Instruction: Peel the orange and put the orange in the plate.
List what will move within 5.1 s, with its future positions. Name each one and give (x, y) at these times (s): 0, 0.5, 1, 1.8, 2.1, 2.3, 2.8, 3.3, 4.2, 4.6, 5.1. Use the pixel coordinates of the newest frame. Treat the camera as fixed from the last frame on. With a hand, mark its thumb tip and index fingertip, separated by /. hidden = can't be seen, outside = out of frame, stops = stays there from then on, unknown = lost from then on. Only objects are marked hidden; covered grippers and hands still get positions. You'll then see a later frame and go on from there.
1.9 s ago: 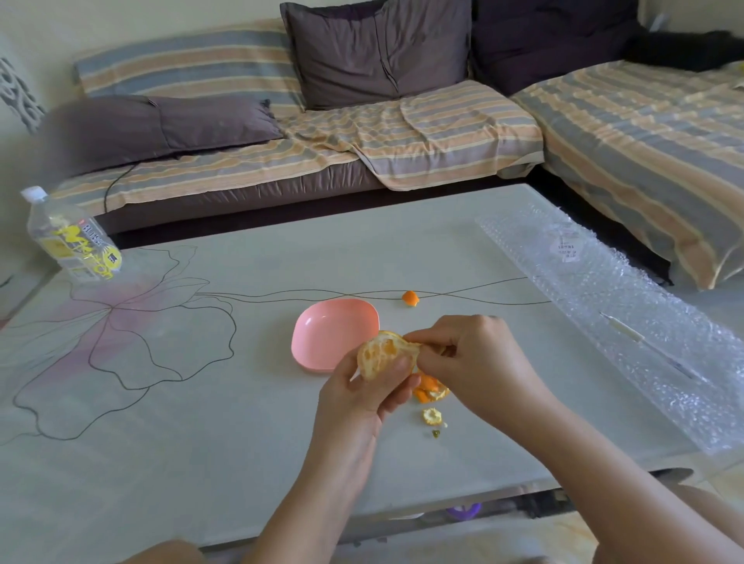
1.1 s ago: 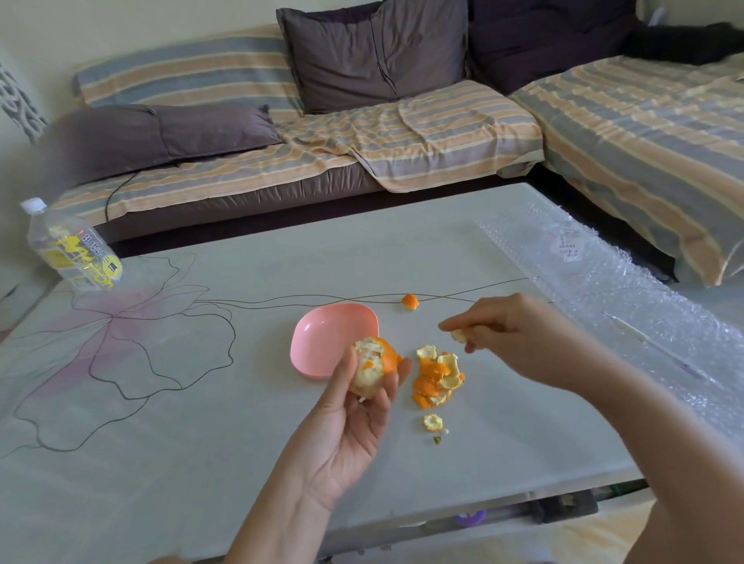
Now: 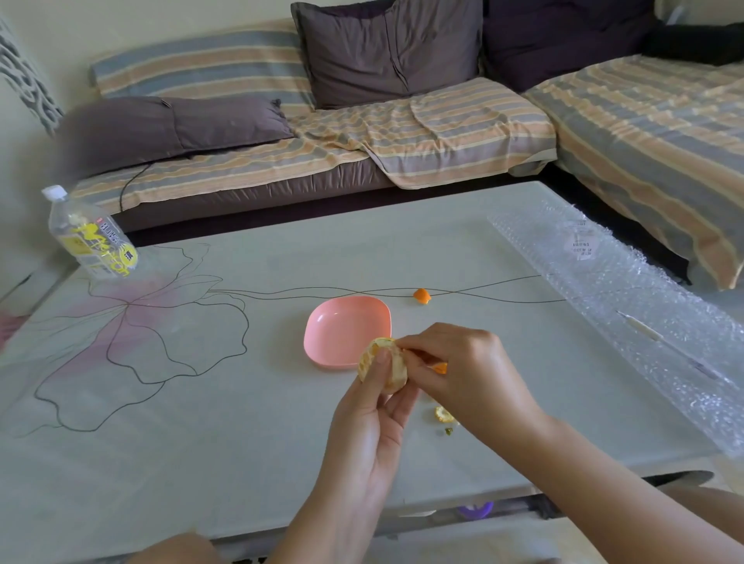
orange: (382, 365) (401, 369) (402, 368) (399, 375) (398, 376) (405, 377) (413, 381) (420, 374) (431, 393) (427, 387) (405, 370)
left hand: (387, 352)/(407, 346) (393, 349)/(417, 357) (393, 343)/(417, 362) (395, 345)/(426, 365) (394, 345)/(425, 366) (402, 347)/(425, 365) (411, 353)/(437, 376) (424, 356)/(447, 366) (426, 374)/(461, 384) (426, 394)/(454, 365) (416, 377)/(414, 369)
right hand: (407, 355)/(392, 358) (448, 339)/(445, 350) (415, 383)/(392, 334) (412, 380)/(410, 377) (420, 376)/(400, 368) (426, 378)/(397, 356) (437, 374)/(418, 373) (454, 350)/(425, 347) (460, 363)/(447, 376) (443, 335)/(440, 356) (434, 358)/(417, 311)

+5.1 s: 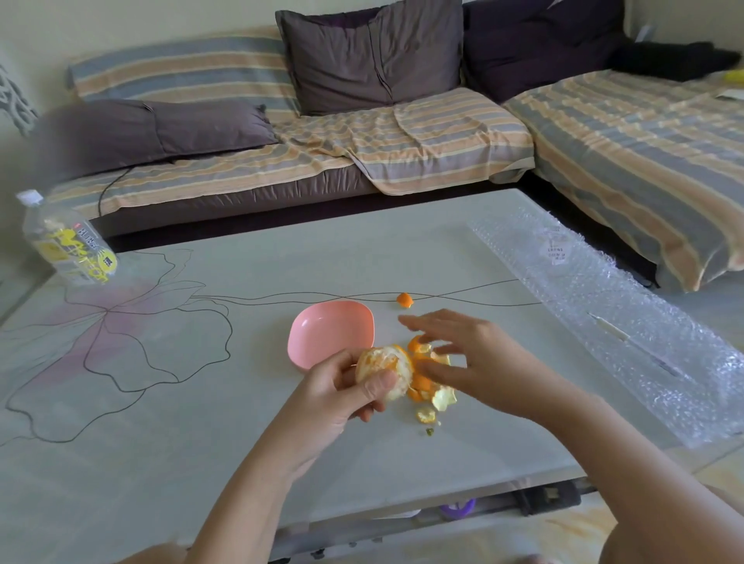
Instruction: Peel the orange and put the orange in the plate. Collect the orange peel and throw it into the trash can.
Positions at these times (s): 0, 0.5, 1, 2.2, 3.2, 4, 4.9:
orange: (385, 372) (393, 367) (386, 373) (399, 370) (356, 342) (336, 335) (340, 340)
orange peel pieces: (428, 384) (428, 384) (428, 384) (428, 384) (428, 384) (428, 384) (419, 434)
left hand: (395, 378)/(394, 371) (416, 373)/(404, 382) (407, 380)/(404, 379) (419, 400)/(424, 356) (376, 357)/(356, 324) (344, 337)/(321, 303) (363, 430)/(358, 402)
right hand: (413, 360)/(397, 315) (417, 373)/(417, 372) (416, 368)/(410, 372) (438, 353)/(421, 359) (457, 362)/(442, 369) (433, 312)/(426, 313) (388, 401)/(383, 386)

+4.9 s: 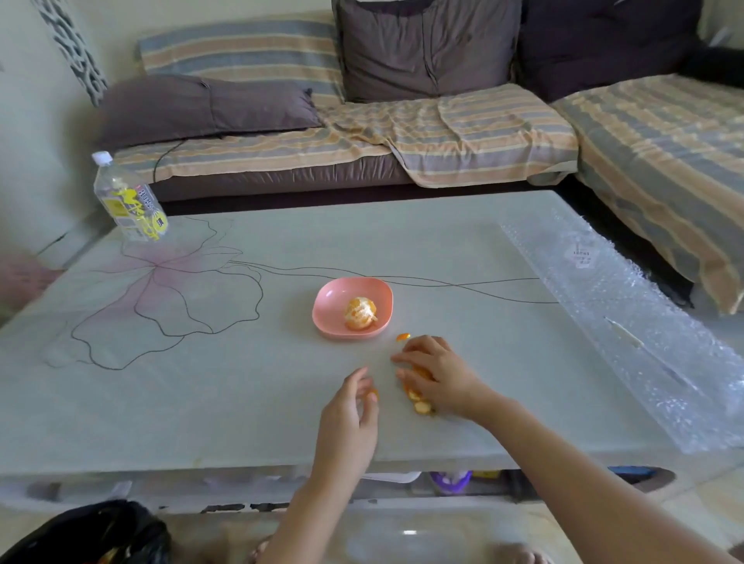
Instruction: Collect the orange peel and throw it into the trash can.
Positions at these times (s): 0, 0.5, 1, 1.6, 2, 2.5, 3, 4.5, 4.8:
orange peel pieces: (418, 386) (402, 386) (386, 403) (377, 397) (363, 407) (354, 431) (367, 459) hidden hidden
left hand: (370, 392)/(369, 368) (373, 386)/(372, 363) (379, 456)/(401, 464) (397, 473)/(434, 492) (394, 478)/(431, 492) (393, 478)/(428, 493) (393, 476)/(418, 468) unknown
right hand: (397, 372)/(393, 359) (381, 384)/(415, 348) (384, 373)/(373, 365) (375, 389)/(393, 354) (354, 416)/(360, 388) (344, 445)/(346, 427) (355, 474)/(356, 460) (381, 405)/(375, 383) (385, 424)/(384, 410)

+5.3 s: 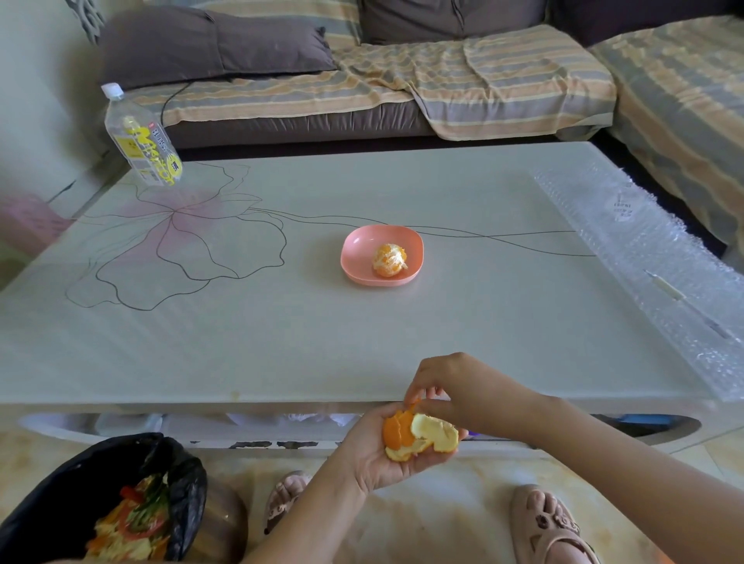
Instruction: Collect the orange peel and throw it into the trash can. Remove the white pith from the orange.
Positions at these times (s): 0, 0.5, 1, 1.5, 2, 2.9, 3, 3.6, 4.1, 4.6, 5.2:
orange: (389, 261) (389, 261) (389, 261) (389, 261) (389, 261) (389, 261) (389, 261) (389, 260) (407, 218) (419, 227) (422, 221)
orange peel pieces: (418, 434) (420, 436) (307, 348) (47, 439) (91, 560) hidden hidden hidden hidden hidden hidden
left hand: (428, 409)/(453, 409) (435, 414)/(462, 416) (305, 321)/(348, 316) (31, 408)/(98, 395) (74, 474)/(89, 479) (355, 253)/(349, 236) (372, 255)/(362, 237) (399, 274)/(392, 250) (428, 231)/(412, 199) (433, 263)/(422, 201) (443, 247)/(425, 186)
right hand: (410, 399)/(400, 401) (443, 366)/(417, 374) (387, 313)/(368, 304) (341, 288)/(306, 281) (337, 309)/(320, 304) (472, 263)/(479, 260) (473, 266)/(480, 262) (458, 281)/(454, 272) (422, 226)/(426, 219) (444, 228)/(447, 216) (445, 224)/(449, 220)

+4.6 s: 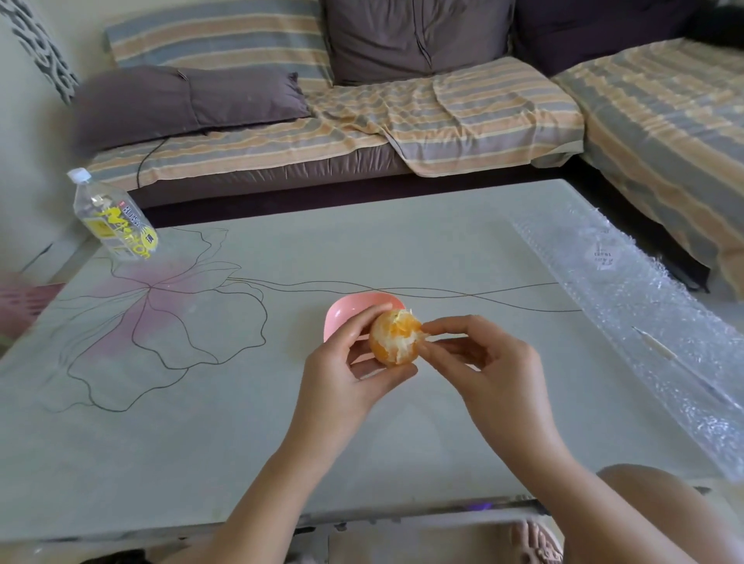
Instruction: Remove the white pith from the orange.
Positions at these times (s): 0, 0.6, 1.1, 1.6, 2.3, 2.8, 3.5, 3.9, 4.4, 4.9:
orange: (395, 336) (398, 334) (404, 340) (385, 340) (377, 371) (379, 370) (388, 363) (388, 355) (385, 357) (385, 361)
left hand: (414, 375)/(396, 310) (422, 361)/(396, 302) (441, 366)/(402, 317) (411, 368)/(384, 320) (405, 395)/(372, 354) (406, 395)/(377, 355) (412, 392)/(383, 345) (413, 389)/(389, 337) (404, 387)/(394, 332) (413, 391)/(393, 329)
right hand: (420, 346)/(422, 337) (421, 344)/(424, 342) (429, 342)/(435, 347) (432, 359)/(452, 362) (418, 363)/(410, 360) (410, 365)/(404, 371) (417, 361)/(418, 371) (425, 352)/(425, 346) (461, 352)/(431, 349) (420, 350)/(412, 335)

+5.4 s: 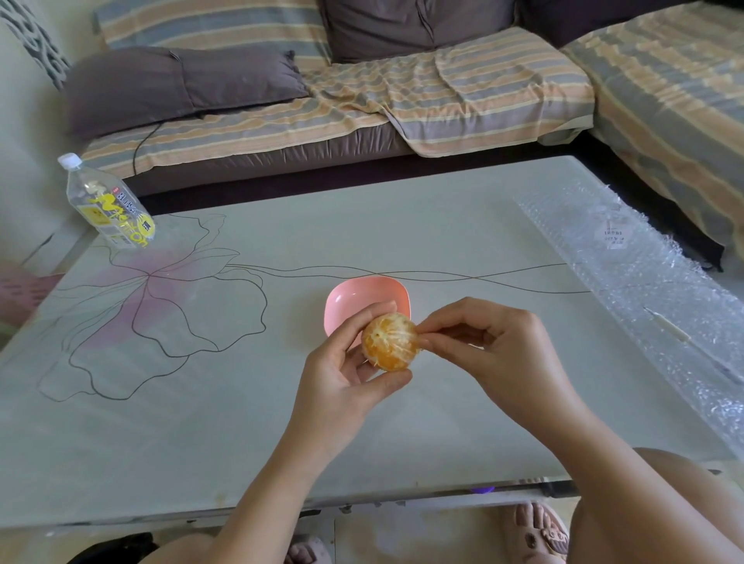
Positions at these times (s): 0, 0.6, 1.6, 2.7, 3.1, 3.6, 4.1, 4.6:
orange: (389, 342) (393, 356) (397, 360) (406, 368) (402, 369) (402, 367) (402, 368) (401, 358)
left hand: (407, 380)/(397, 314) (418, 383)/(406, 321) (391, 377)/(405, 334) (398, 384)/(414, 339) (401, 383)/(413, 345) (404, 387)/(414, 344) (412, 387)/(418, 343) (394, 377)/(410, 331)
right hand: (420, 343)/(417, 335) (431, 333)/(409, 336) (424, 350)/(427, 369) (425, 377)/(429, 368) (421, 373)/(433, 364) (411, 370)/(431, 363) (417, 367)/(437, 365) (420, 363)/(423, 355)

